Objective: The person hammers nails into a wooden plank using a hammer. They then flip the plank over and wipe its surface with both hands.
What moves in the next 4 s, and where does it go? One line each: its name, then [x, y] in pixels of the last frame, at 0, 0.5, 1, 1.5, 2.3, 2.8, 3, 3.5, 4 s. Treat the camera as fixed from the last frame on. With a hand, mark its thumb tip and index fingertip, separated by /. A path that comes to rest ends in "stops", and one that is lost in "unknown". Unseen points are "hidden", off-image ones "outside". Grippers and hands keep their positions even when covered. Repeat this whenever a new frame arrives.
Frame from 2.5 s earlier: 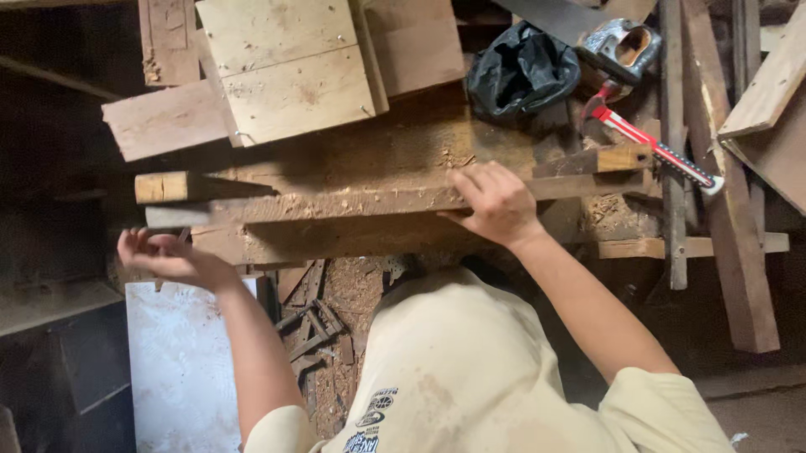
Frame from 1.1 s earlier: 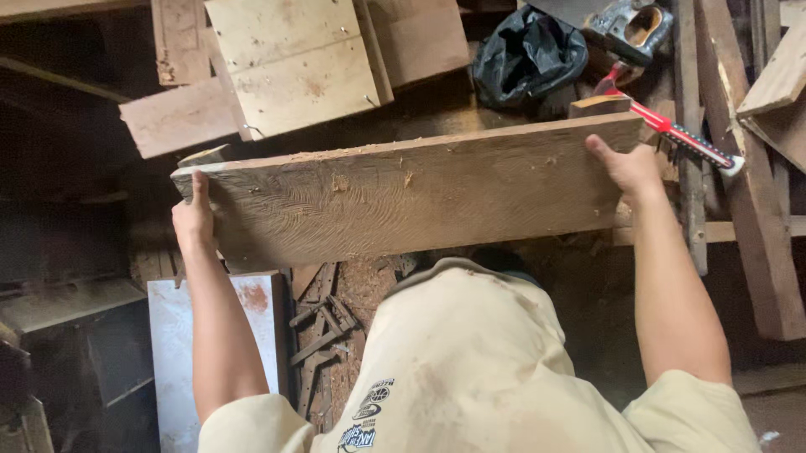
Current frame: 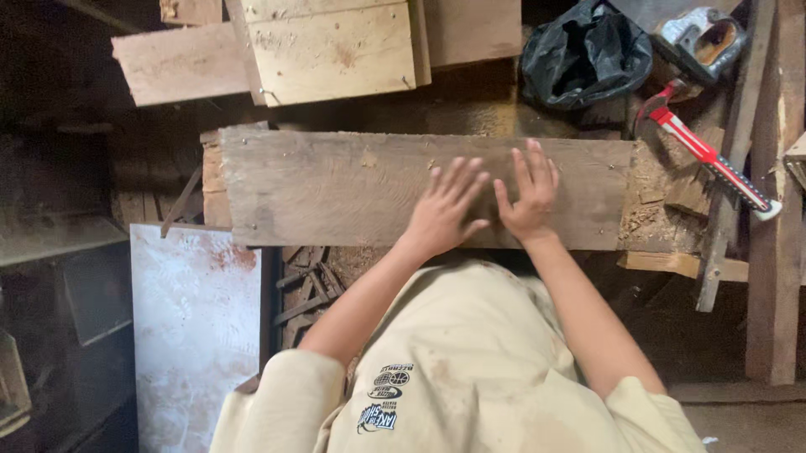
left hand: [478, 221]/[476, 174] [383, 181]/[358, 133] [381, 190]/[353, 150] [395, 200]/[383, 154] [433, 217]/[427, 167] [313, 177]/[288, 140] [265, 157]/[216, 137] [397, 209]/[373, 164] [258, 199]/[200, 184]
right hand: [502, 181]/[521, 148] [507, 175]/[519, 148] [490, 180]/[502, 152] [444, 189]/[450, 160] [449, 189]/[453, 165] stops

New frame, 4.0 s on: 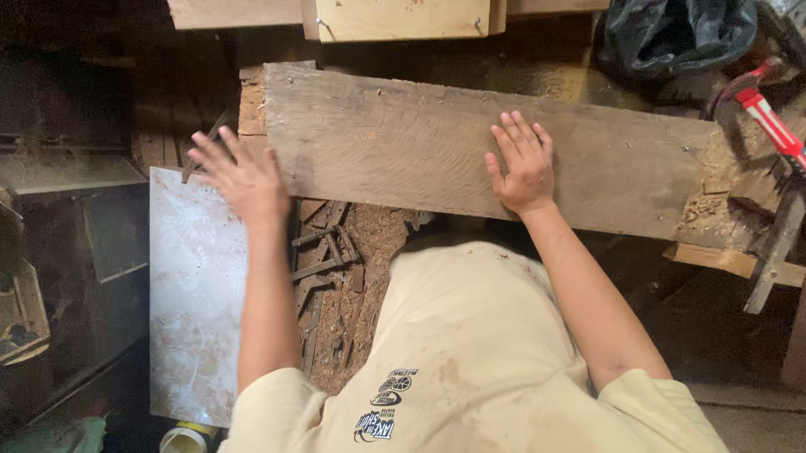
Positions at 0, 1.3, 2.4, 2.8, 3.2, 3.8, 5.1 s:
left hand: [287, 147]/[228, 124] [395, 170]/[366, 142] [430, 156]/[402, 114] [424, 151]/[395, 110] [565, 208]/[588, 154] [486, 110]/[472, 58] [446, 171]/[446, 121]
right hand: [489, 155]/[495, 129] [444, 187]/[442, 145] [533, 188]/[532, 151] [641, 132]/[661, 90] [602, 160]/[636, 122] [610, 157]/[632, 131] [614, 158]/[634, 133]

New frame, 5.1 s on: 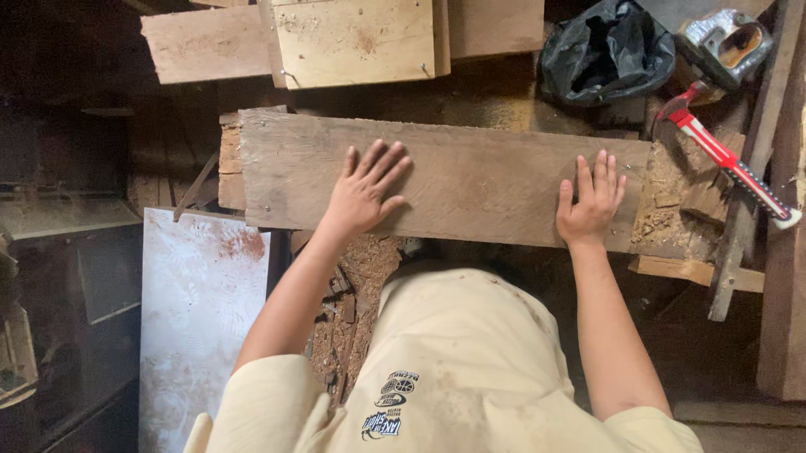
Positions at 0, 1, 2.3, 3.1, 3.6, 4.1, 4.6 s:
left hand: [406, 199]/[405, 153] [429, 199]/[425, 152] [417, 185]/[411, 141] [320, 181]/[295, 141] [276, 162]/[247, 147] [266, 160]/[257, 163] [246, 224]/[250, 222]
right hand: [564, 181]/[580, 157] [574, 185]/[588, 161] [475, 181]/[484, 144] [534, 192]/[557, 153] [615, 200]/[662, 182] [639, 188]/[649, 191] [638, 217]/[647, 220]

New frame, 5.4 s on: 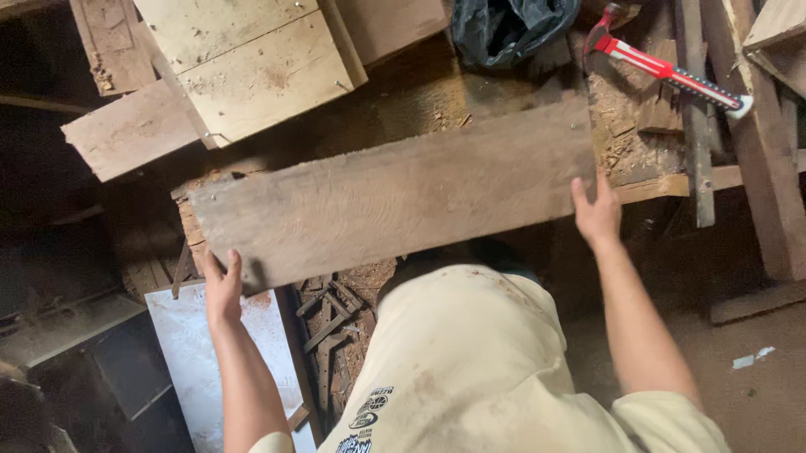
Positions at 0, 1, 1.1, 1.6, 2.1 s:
long brown wooden plank with nailed end pieces: [401, 193] [407, 203] [410, 209] [424, 248] [477, 328]
left hand: [235, 248]/[220, 235] [221, 261]/[250, 260] [221, 259]/[246, 262] [229, 299]/[246, 307] [298, 372]/[310, 385]
right hand: [573, 180]/[596, 169] [595, 168]/[603, 169] [598, 178]/[598, 185] [605, 220]/[595, 226] [627, 292]/[626, 301]

